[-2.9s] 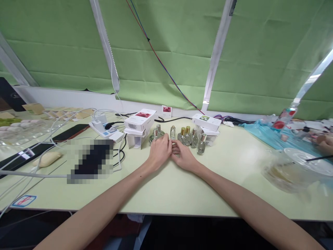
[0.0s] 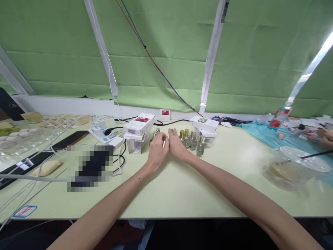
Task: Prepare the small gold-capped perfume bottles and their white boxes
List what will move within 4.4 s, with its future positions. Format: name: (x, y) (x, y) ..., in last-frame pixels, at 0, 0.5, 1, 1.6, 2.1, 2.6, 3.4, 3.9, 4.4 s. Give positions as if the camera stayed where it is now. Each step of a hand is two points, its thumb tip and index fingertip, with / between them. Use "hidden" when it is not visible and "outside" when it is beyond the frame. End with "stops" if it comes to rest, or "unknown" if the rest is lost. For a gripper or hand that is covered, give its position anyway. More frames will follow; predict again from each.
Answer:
small clear gold-capped perfume bottle: (172, 131) (172, 132) (173, 134) (171, 146) (174, 147) stops
left hand: (166, 139)/(167, 140) (166, 139)/(167, 140) (166, 140)/(168, 141) (168, 141)/(169, 142) (170, 142)/(171, 147) (169, 140)/(169, 146) stops
right hand: (167, 143)/(169, 129) (167, 142)/(170, 129) (169, 143)/(167, 133) (172, 151)/(168, 140) (173, 151)/(171, 142) (173, 151)/(173, 138) (172, 154)/(174, 138) (172, 156)/(173, 140) (173, 157)/(172, 140)

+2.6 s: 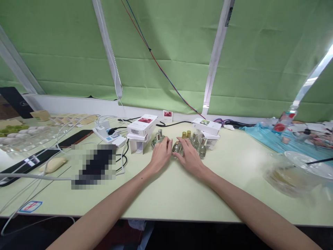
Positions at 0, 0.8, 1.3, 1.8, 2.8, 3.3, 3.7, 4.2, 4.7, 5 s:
left hand: (171, 141)/(171, 146) (171, 139)/(169, 147) (173, 141)/(171, 148) (172, 139)/(170, 145) (177, 144)/(176, 149) (178, 145)/(178, 147) (178, 144)/(178, 145) (177, 144)/(178, 145) (177, 144)/(177, 145) (174, 142)/(174, 139)
right hand: (175, 152)/(176, 139) (174, 155)/(177, 139) (174, 157)/(175, 141) (175, 158)/(175, 141) (181, 150)/(177, 141) (181, 147)/(177, 144) (178, 151)/(176, 144) (178, 150)/(176, 143) (178, 150)/(177, 142) (180, 146)/(179, 144)

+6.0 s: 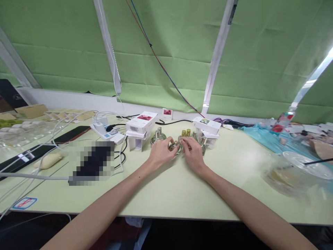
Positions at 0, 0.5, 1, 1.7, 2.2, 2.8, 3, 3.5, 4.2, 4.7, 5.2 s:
left hand: (178, 145)/(173, 146) (181, 149)/(174, 152) (181, 152)/(175, 152) (183, 164)/(175, 151) (183, 164)/(176, 149) (184, 159)/(180, 144) stops

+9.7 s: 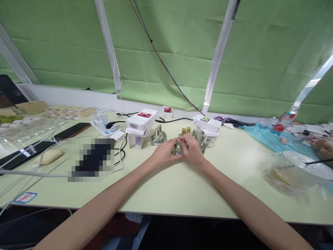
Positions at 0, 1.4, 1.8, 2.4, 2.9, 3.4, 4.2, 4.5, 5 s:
right hand: (181, 140)/(178, 142) (181, 141)/(177, 139) (180, 140)/(179, 142) (179, 140)/(180, 143) (179, 139)/(181, 144) (179, 140)/(180, 142) (178, 140)/(180, 139) (179, 141)/(180, 138) (180, 141)/(183, 137)

